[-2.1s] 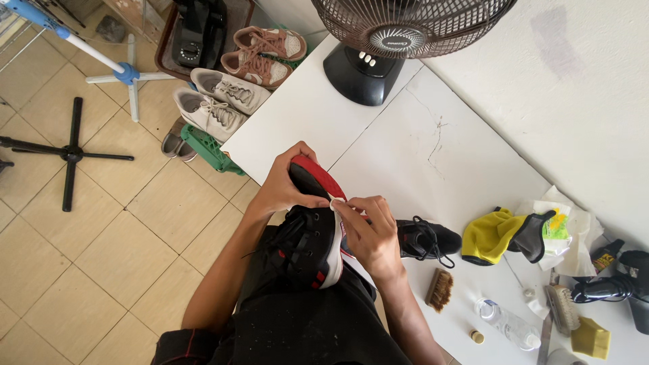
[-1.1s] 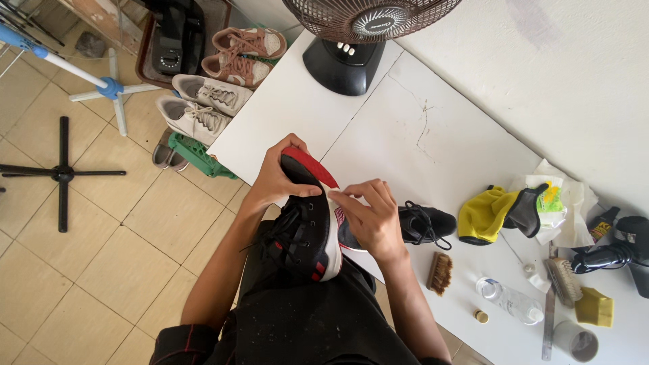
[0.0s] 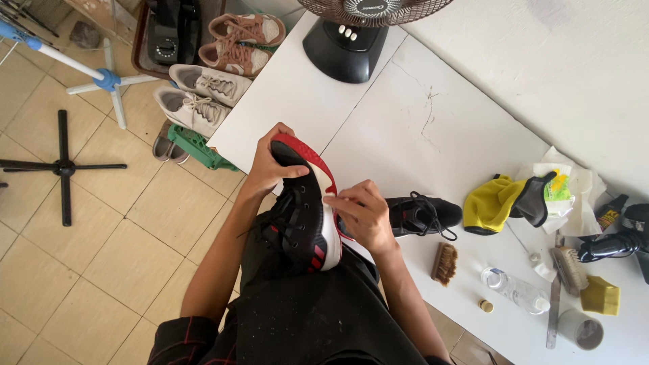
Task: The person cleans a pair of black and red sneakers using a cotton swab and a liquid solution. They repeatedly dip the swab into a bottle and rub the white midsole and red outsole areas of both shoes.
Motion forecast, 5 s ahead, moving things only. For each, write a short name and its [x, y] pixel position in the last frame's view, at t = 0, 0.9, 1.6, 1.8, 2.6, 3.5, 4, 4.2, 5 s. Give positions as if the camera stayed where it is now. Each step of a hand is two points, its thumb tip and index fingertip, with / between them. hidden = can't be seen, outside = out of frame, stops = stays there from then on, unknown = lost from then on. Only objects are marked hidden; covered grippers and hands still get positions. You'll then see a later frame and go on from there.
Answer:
black and red sneaker: [304, 210] [288, 217] [303, 210] [300, 204] [292, 178] [296, 182] [297, 179] [298, 180] [304, 187]
white cotton wad: [328, 199] [310, 223] [322, 220] [322, 225] [314, 223] [322, 191] [313, 231] [325, 199] [342, 199]
left hand: [311, 174]/[295, 146] [280, 171]/[267, 157] [304, 153]/[286, 152] [285, 156]/[264, 144] [298, 210]/[291, 204] [296, 207]/[292, 208] [297, 199]/[292, 201] [301, 200]/[297, 202] [323, 245]/[300, 192]
right hand: [337, 198]/[326, 204] [314, 225]/[309, 225] [321, 223]/[320, 220] [320, 227]/[320, 225] [314, 224]/[314, 219] [322, 192]/[320, 190] [317, 223]/[314, 218] [325, 201]/[324, 198] [346, 200]/[340, 200]

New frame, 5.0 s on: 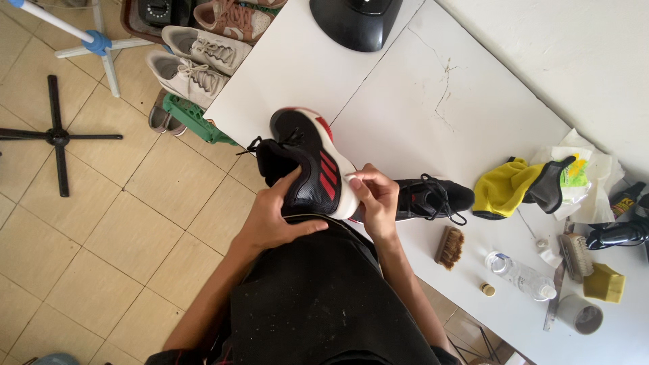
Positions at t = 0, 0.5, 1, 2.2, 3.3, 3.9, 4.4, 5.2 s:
black and red sneaker: [309, 165] [305, 193] [308, 199] [312, 204] [311, 180] [300, 186] [303, 182] [300, 181]
white cotton wad: [349, 178] [340, 193] [345, 185] [346, 209] [327, 177] [313, 164] [312, 167] [308, 177]
left hand: [328, 228]/[305, 170] [327, 223]/[296, 203] [324, 221]/[293, 203] [330, 231]/[298, 211] [308, 145]/[296, 154] [300, 151]/[281, 144] [310, 139]/[284, 135] [310, 140]/[278, 136]
right hand: [353, 180]/[347, 179] [342, 195]/[340, 195] [350, 182]/[346, 192] [350, 211]/[348, 214] [333, 176]/[329, 174] [317, 166]/[313, 163] [316, 169]/[314, 166] [310, 176]/[309, 176]

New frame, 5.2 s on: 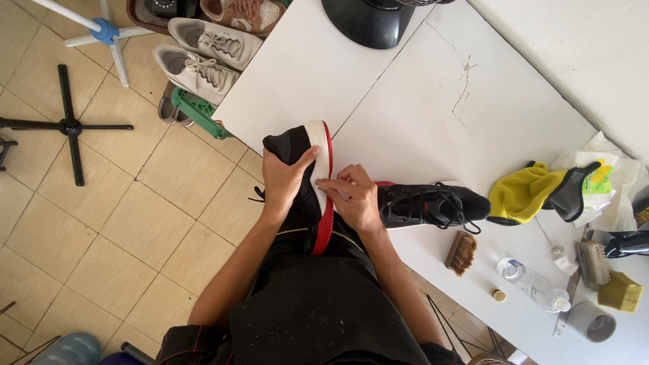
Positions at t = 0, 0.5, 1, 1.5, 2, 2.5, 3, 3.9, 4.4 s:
black and red sneaker: [309, 186] [312, 186] [311, 185] [304, 186] [301, 187] [305, 159] [307, 134] stops
white cotton wad: [318, 186] [317, 181] [325, 200] [320, 178] [320, 211] [366, 202] [415, 228] [513, 303] [513, 299]
left hand: [320, 147]/[288, 140] [321, 147]/[285, 139] [321, 149]/[287, 138] [311, 148]/[280, 136] [305, 151]/[270, 139] [334, 183]/[289, 134] [385, 209]/[372, 177] [505, 299]/[515, 285] [518, 301]/[512, 291]
right hand: [320, 184]/[319, 184] [320, 178]/[316, 177] [326, 199]/[323, 196] [324, 181]/[322, 176] [321, 213]/[320, 210] [374, 197]/[369, 197] [422, 234]/[419, 221] [514, 314]/[523, 310] [567, 333]/[556, 314]

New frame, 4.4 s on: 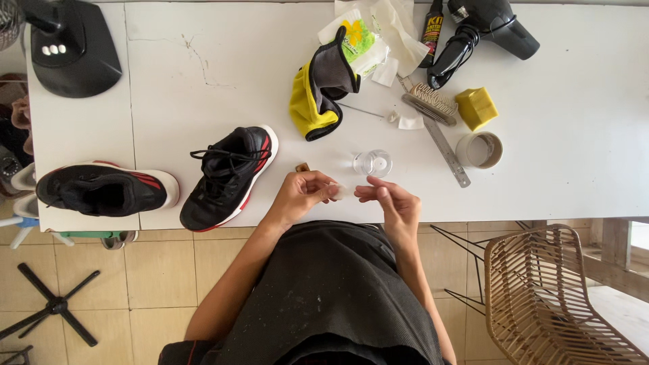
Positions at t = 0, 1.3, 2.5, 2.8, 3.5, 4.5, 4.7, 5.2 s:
black and red sneaker: [228, 177] [228, 177] [228, 177] [228, 177] [221, 184] [269, 244] [277, 245] [278, 246]
white cotton wad: [339, 192] [351, 176] [346, 193] [329, 204] [276, 114] [269, 218] [265, 219] [271, 217]
left hand: [339, 190]/[338, 185] [350, 183]/[348, 175] [348, 197]/[345, 185] [334, 214]/[327, 186] [182, 214]/[191, 218] [225, 185]/[230, 187] [241, 184]/[244, 184] [264, 197]/[254, 186]
right hand: [381, 187]/[367, 178] [379, 184]/[374, 165] [370, 182]/[403, 158] [329, 207]/[329, 199] [277, 111]/[276, 110] [269, 223]/[272, 213] [270, 219]/[265, 219] [277, 217]/[270, 217]

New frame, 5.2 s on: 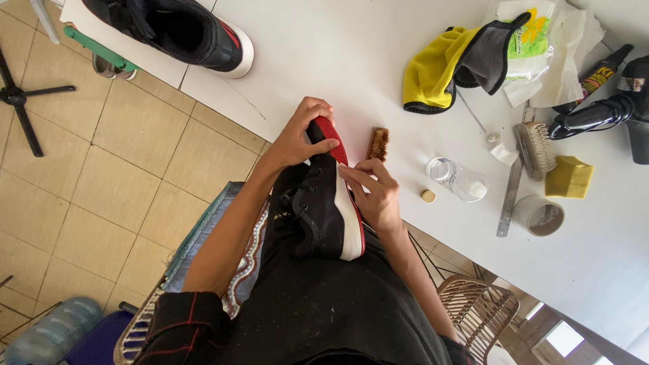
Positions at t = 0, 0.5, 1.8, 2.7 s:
white cotton wad: [340, 167] [341, 175] [339, 229] [349, 240]
right hand: [345, 172]/[340, 168] [343, 176]/[341, 176] [345, 233]/[343, 231] [351, 242]/[349, 238]

